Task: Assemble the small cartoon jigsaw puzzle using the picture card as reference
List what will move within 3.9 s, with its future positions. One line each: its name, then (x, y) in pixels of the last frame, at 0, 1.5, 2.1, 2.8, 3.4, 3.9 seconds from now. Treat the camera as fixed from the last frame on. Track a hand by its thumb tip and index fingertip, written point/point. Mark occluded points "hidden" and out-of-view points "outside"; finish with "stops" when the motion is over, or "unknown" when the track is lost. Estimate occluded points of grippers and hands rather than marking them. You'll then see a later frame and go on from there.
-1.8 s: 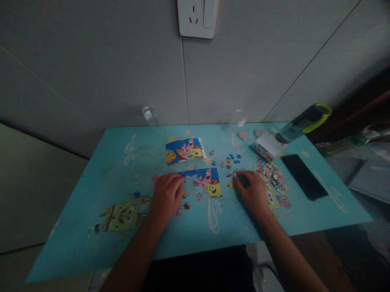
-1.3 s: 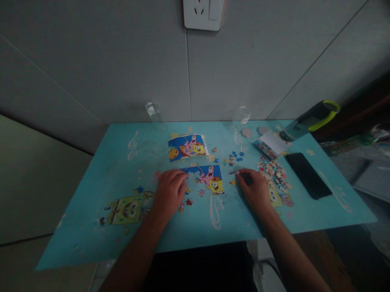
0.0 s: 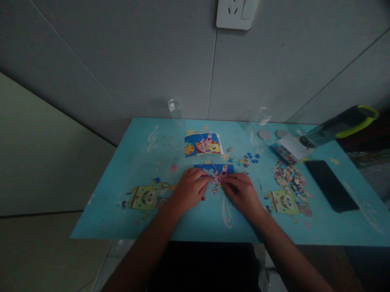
left hand: (208, 184)/(213, 180) (215, 186)/(214, 184) (215, 185)/(215, 183) (216, 190)/(216, 187) (217, 184)/(216, 181) (215, 188)/(219, 184)
right hand: (225, 184)/(221, 182) (222, 186)/(221, 186) (224, 185)/(222, 183) (233, 182)/(231, 180) stops

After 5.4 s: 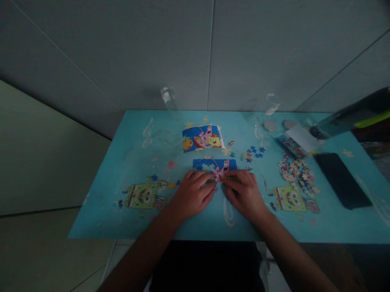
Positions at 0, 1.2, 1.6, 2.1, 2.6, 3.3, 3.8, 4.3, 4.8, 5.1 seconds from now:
pink jigsaw piece: (215, 189) (215, 189) (215, 189) (215, 189) (214, 192) (218, 190) (219, 189) (220, 180) stops
pink and blue jigsaw piece: (218, 178) (250, 172) (262, 174) (258, 172) (252, 170) stops
left hand: (215, 191)/(219, 185) (232, 233)/(227, 235) (227, 249)/(221, 252) (210, 210)/(213, 204) (213, 198)/(214, 196) (216, 192)/(215, 191) (217, 193)/(217, 189) (219, 184)/(220, 182) (217, 182)/(218, 179) (217, 184)/(220, 181)
right hand: (228, 187)/(219, 181) (253, 176)/(254, 173) (266, 181)/(267, 177) (261, 179)/(260, 174) (256, 175)/(254, 170) (221, 201)/(217, 195) (224, 192)/(219, 190) (235, 180)/(231, 177) stops

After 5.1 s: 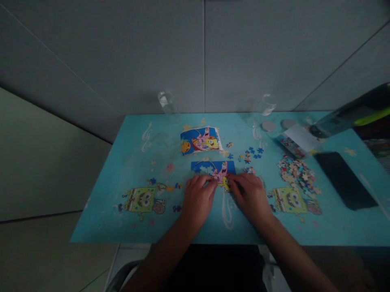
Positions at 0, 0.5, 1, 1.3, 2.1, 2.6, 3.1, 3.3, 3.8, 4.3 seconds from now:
left hand: (216, 187)/(219, 183) (218, 190)/(220, 183) (217, 194)/(220, 182) (217, 195)/(222, 181) (217, 196)/(222, 182) (218, 195)/(221, 183) (218, 196)/(222, 184) (216, 196)/(221, 184) (213, 194)/(219, 185) (211, 192)/(217, 183)
right hand: (232, 183)/(228, 179) (231, 182)/(228, 179) (231, 182)/(228, 179) (231, 183)/(228, 179) (231, 183)/(227, 179) (230, 184)/(227, 180) (230, 183)/(226, 180) (229, 184)/(226, 180) (222, 188)/(217, 182) (221, 188)/(217, 184)

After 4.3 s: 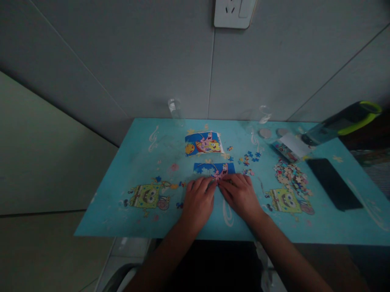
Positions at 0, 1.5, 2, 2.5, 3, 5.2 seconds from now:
left hand: (212, 192)/(218, 183) (211, 191)/(218, 181) (211, 192)/(220, 182) (211, 192)/(220, 181) (204, 183)/(204, 171) unknown
right hand: (222, 187)/(218, 184) (221, 186)/(218, 183) (229, 184)/(224, 179) (234, 184)/(230, 179) (231, 186)/(227, 180) (310, 205)/(307, 195)

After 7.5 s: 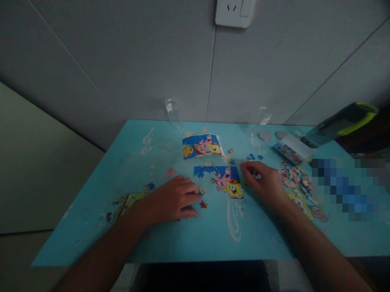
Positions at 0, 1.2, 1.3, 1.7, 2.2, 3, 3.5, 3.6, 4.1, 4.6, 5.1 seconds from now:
yellow jigsaw piece: (248, 182) (248, 182) (248, 182) (248, 182) (270, 161) (255, 173) (253, 165) (254, 166) (258, 169) stops
pink and red jigsaw piece: hidden hidden hidden hidden hidden hidden hidden (247, 164) (217, 196) stops
left hand: (198, 214)/(202, 201) (197, 192)/(201, 190) (197, 193)/(199, 190) (196, 193)/(195, 189) (196, 193)/(195, 190) (196, 193)/(195, 192) (197, 193)/(196, 192) (196, 193)/(196, 192) (199, 194)/(199, 193) (208, 208)/(218, 203) (212, 207)/(218, 205)
right hand: (245, 170)/(241, 168) (260, 168)/(258, 169) (256, 177)/(252, 177) (252, 184)/(246, 181) (269, 164)/(265, 160) (255, 175)/(258, 175) (256, 170)/(254, 171) (253, 170)/(249, 169) (229, 184)/(222, 182) (232, 184)/(226, 184) (222, 205)/(223, 197)

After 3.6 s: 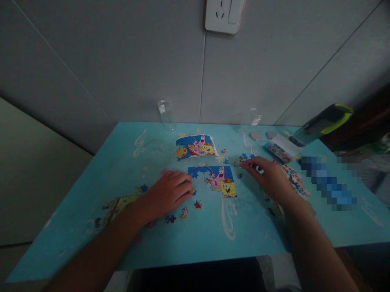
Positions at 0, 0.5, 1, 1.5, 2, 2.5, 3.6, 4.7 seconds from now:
pink and red jigsaw piece: (240, 163) (211, 196) (211, 195) (213, 196) (212, 195) (211, 196) (213, 193) (213, 192)
left hand: (191, 194)/(190, 193) (193, 194)/(193, 194) (203, 209)/(212, 203) (207, 207)/(212, 205) (206, 206)/(211, 205) (206, 209)/(212, 206) (204, 214)/(217, 201) (208, 215)/(215, 195)
right hand: (246, 169)/(242, 168) (223, 184)/(215, 182) (225, 184)/(220, 183) (216, 205)/(218, 197) (215, 201)/(216, 196) (217, 196)/(216, 198) (217, 200)/(219, 197) (217, 198)/(216, 194)

